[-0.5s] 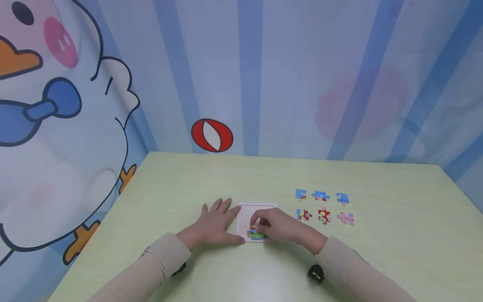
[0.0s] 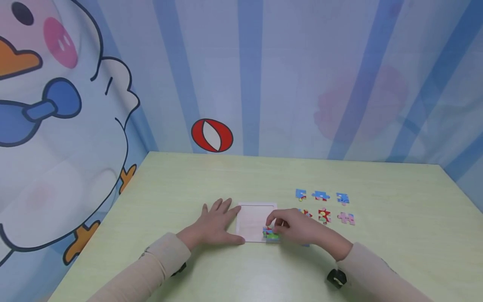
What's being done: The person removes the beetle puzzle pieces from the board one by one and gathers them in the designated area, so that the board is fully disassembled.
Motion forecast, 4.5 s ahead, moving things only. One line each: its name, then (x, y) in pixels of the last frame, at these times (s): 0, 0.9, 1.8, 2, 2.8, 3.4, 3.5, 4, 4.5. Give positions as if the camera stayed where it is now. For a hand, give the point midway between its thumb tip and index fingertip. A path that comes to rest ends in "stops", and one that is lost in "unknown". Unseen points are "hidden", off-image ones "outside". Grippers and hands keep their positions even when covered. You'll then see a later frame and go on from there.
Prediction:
green and red edge puzzle piece: (270, 233) (310, 238) (325, 240) stops
right hand: (268, 223) (304, 227) (315, 230) (316, 230) (310, 222) (281, 215) (278, 215) (266, 219) (263, 225)

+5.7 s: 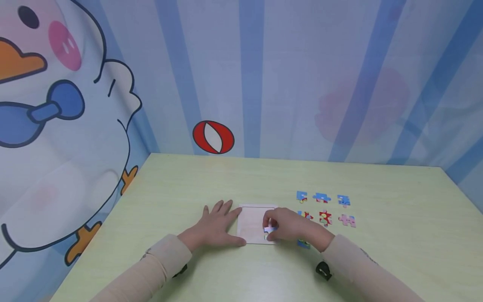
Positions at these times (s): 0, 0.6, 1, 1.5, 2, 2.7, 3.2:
blue-green corner puzzle piece with pink tab: (269, 232) (270, 232) (280, 230) (314, 233) (340, 243) (351, 248) (352, 248)
right hand: (264, 227) (265, 222) (276, 220) (305, 223) (329, 231) (339, 235) (339, 235)

